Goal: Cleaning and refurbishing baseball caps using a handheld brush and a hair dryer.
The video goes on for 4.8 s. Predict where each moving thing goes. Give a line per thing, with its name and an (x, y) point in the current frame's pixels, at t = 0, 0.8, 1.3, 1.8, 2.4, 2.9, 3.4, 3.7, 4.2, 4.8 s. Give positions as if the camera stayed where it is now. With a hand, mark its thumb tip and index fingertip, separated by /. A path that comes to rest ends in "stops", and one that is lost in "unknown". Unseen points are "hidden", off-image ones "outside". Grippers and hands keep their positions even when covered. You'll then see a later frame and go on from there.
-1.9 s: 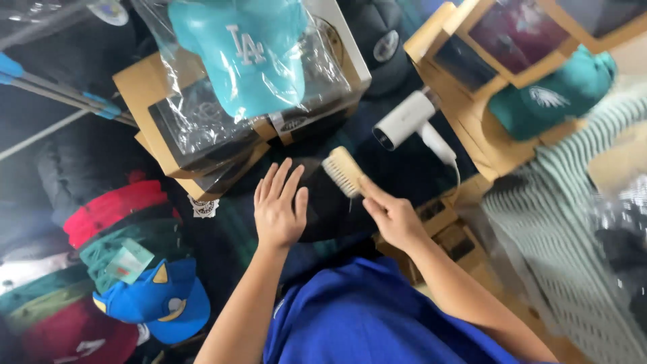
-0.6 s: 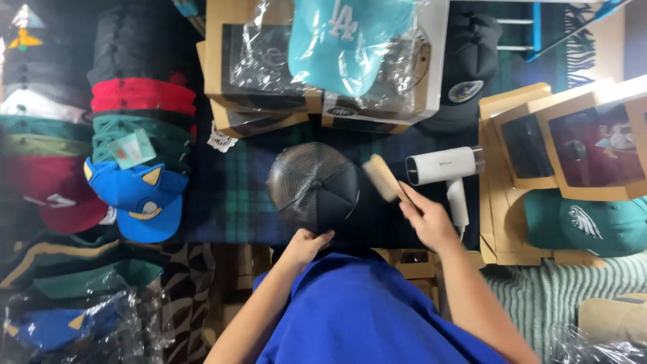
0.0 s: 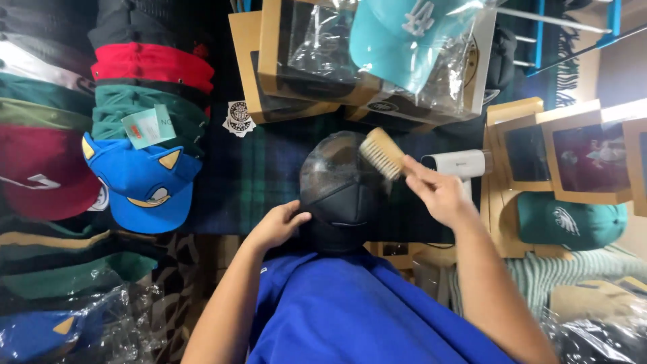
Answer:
black mesh trucker cap: (342, 188) (350, 188) (340, 187) (328, 185) (360, 192) (355, 185) (348, 188) (356, 195) (348, 197) (333, 212)
wooden handheld brush: (388, 157) (349, 127) (396, 218) (397, 203) stops
white hair dryer: (457, 165) (457, 165) (457, 165) (450, 165) (415, 185) (421, 190) (410, 164) (376, 135) (317, 121) (263, 165)
left hand: (317, 215)/(311, 216) (310, 213)/(308, 210) (306, 213)/(303, 211) (295, 215)/(295, 217) (346, 210)/(326, 164) (366, 216)/(334, 161) (366, 216)/(332, 160) (367, 217)/(331, 161) (338, 221)/(297, 176) (298, 230)/(297, 203)
right hand: (408, 182)/(404, 165) (367, 138)/(364, 128) (399, 230)/(393, 226) (450, 199)/(467, 186) (430, 225)/(442, 211) (423, 231)/(428, 224) (429, 208)/(440, 183) (408, 182)/(412, 147) (363, 166)/(355, 127) (299, 182)/(279, 158)

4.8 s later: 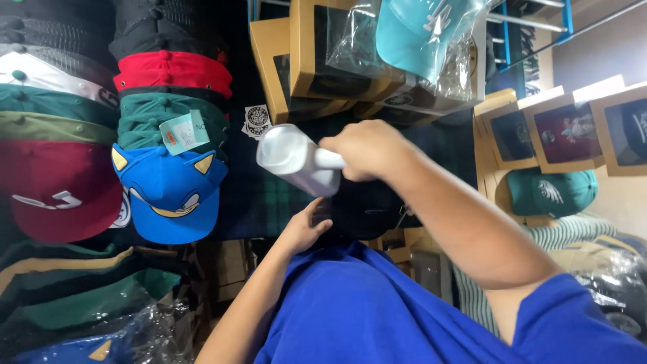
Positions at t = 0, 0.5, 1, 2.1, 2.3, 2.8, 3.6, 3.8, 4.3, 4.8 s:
black mesh trucker cap: (362, 202) (365, 182) (364, 173) (350, 184) (354, 192) (356, 179) (356, 175) (364, 174) (362, 171) (370, 170)
white hair dryer: (298, 162) (413, 162) (415, 231) (434, 135) (411, 143) (439, 171) (432, 215) (439, 198) (414, 241) (407, 249)
left hand: (333, 222)/(325, 198) (326, 213)/(329, 195) (333, 203)/(329, 197) (324, 206)/(316, 199) (327, 204)/(320, 199) (359, 219)/(354, 219) (358, 219)/(344, 229) (366, 217)/(354, 227) (361, 219)/(352, 221) (368, 220)/(357, 226)
right hand: (351, 168)/(327, 150) (422, 211)/(437, 189) (411, 253)/(422, 266) (445, 171)/(451, 158) (434, 171)/(444, 172) (442, 208)/(443, 201) (425, 245)/(430, 242) (424, 229)/(431, 223) (387, 264)/(394, 266) (380, 273)/(384, 271)

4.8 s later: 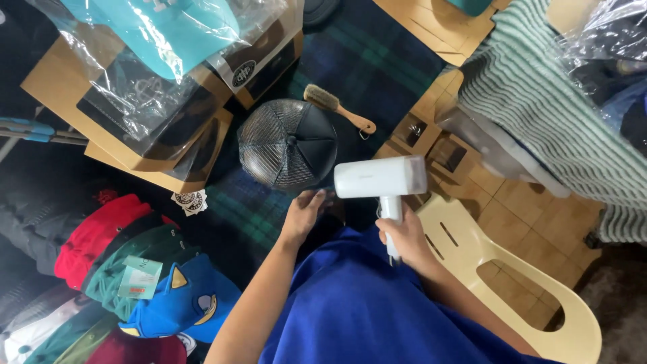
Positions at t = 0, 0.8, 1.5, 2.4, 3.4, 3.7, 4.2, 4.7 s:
black mesh trucker cap: (292, 148) (289, 150) (297, 148) (294, 166) (294, 154) (298, 149) (293, 149) (295, 157)
wooden handheld brush: (337, 106) (337, 106) (337, 106) (337, 106) (306, 126) (348, 110) (303, 80) (230, 148)
white hair dryer: (381, 179) (335, 105) (369, 94) (353, 43) stops
left hand: (328, 191)/(331, 197) (321, 186)/(328, 192) (324, 183)/(333, 190) (315, 212)/(315, 211) (325, 179)/(298, 200) (324, 180)/(298, 200) (321, 187)/(300, 203) (319, 191)/(304, 202)
right hand: (376, 221)/(383, 211) (364, 150)/(375, 126) (387, 135)/(388, 124) (370, 71)/(377, 68) (338, 136)/(323, 120) (367, 126)/(354, 111) (339, 84)/(323, 76) (254, 141)/(252, 136)

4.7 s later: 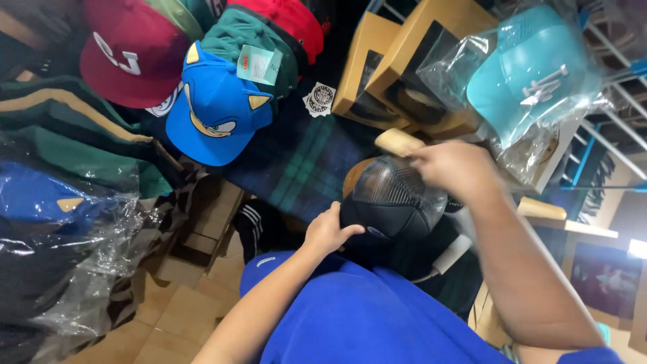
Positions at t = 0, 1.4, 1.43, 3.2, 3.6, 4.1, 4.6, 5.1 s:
black mesh trucker cap: (390, 200) (396, 198) (395, 198) (384, 201) (398, 202) (434, 229) (408, 240) (382, 226)
wooden handheld brush: (404, 146) (432, 203) (433, 205) (403, 229) (420, 220) stops
left hand: (364, 228)/(341, 213) (358, 229)/(342, 220) (356, 228)/(342, 220) (329, 225)/(331, 223) (351, 191)/(354, 170) (394, 223)/(405, 192) (363, 221)/(358, 211) (351, 199)/(349, 194)
right hand: (416, 167)/(414, 163) (421, 226)/(432, 218) (420, 230)/(431, 222) (407, 246)/(407, 240) (420, 231)/(429, 206) (443, 234)/(457, 204) (438, 252)/(436, 250) (426, 237)/(417, 231)

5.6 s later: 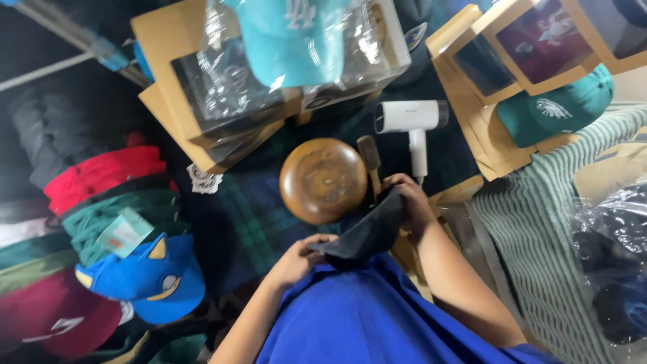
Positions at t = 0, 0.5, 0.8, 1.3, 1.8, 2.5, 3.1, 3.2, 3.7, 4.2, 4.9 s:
black mesh trucker cap: (366, 233) (467, 110) (469, 52) (415, 29) (418, 39) stops
green Eagles cap: (551, 109) (551, 109) (551, 109) (551, 109) (551, 109) (584, 123) (435, 153) (395, 148) (321, 177) (322, 185) (329, 188)
left hand: (326, 258)/(339, 243) (436, 154)/(435, 146) (441, 98)/(421, 90) (414, 72)/(379, 76) (468, 112)/(462, 110) (546, 129)/(529, 136) (413, 146)/(392, 131) (367, 147)/(359, 144) (280, 207)/(273, 214) (306, 231)/(285, 227) (338, 227)/(308, 234)
right hand: (398, 187)/(392, 183) (498, 95)/(494, 88) (503, 62)/(506, 45) (417, 89)/(418, 64) (487, 124)/(482, 117) (525, 179)/(518, 172) (453, 114)/(443, 100) (429, 117)/(422, 102) (372, 160)/(370, 147) (361, 140)/(355, 125) (367, 151)/(362, 139)

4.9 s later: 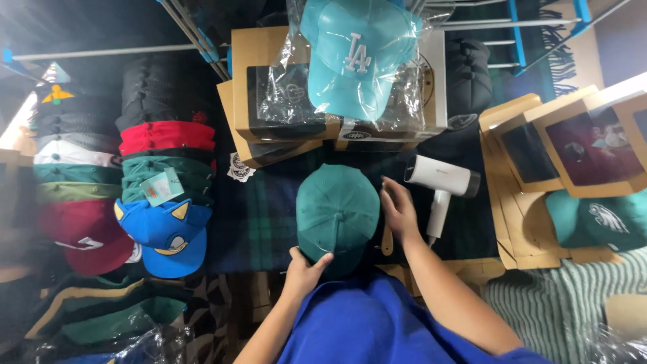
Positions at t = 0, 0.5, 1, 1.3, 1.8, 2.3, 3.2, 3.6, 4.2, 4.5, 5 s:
wooden handheld brush: (387, 224) (404, 188) (372, 165) (370, 170) (384, 198) (359, 274) (289, 236) (365, 286) (342, 225) (368, 242) (387, 208)
green Eagles cap: (338, 214) (338, 214) (337, 211) (335, 213) (336, 212) (337, 207) (335, 205) (337, 211) (333, 198) (337, 202) (335, 207)
left hand: (332, 253)/(304, 250) (328, 250)/(301, 232) (326, 250)/(299, 237) (326, 251)/(300, 238) (328, 252)/(299, 240) (327, 252)/(298, 235) (304, 255)/(307, 247) (299, 256)/(308, 246) (304, 258)/(307, 244) (303, 253)/(309, 239) (302, 252)/(309, 241)
right hand: (382, 192)/(382, 180) (406, 221)/(412, 194) (379, 196)/(386, 198) (381, 197)/(380, 180) (391, 223)/(388, 207) (366, 296)/(371, 277) (302, 261)/(295, 254) (352, 310)/(358, 299) (328, 257)/(338, 244) (353, 265)/(369, 253) (378, 237)/(388, 219)

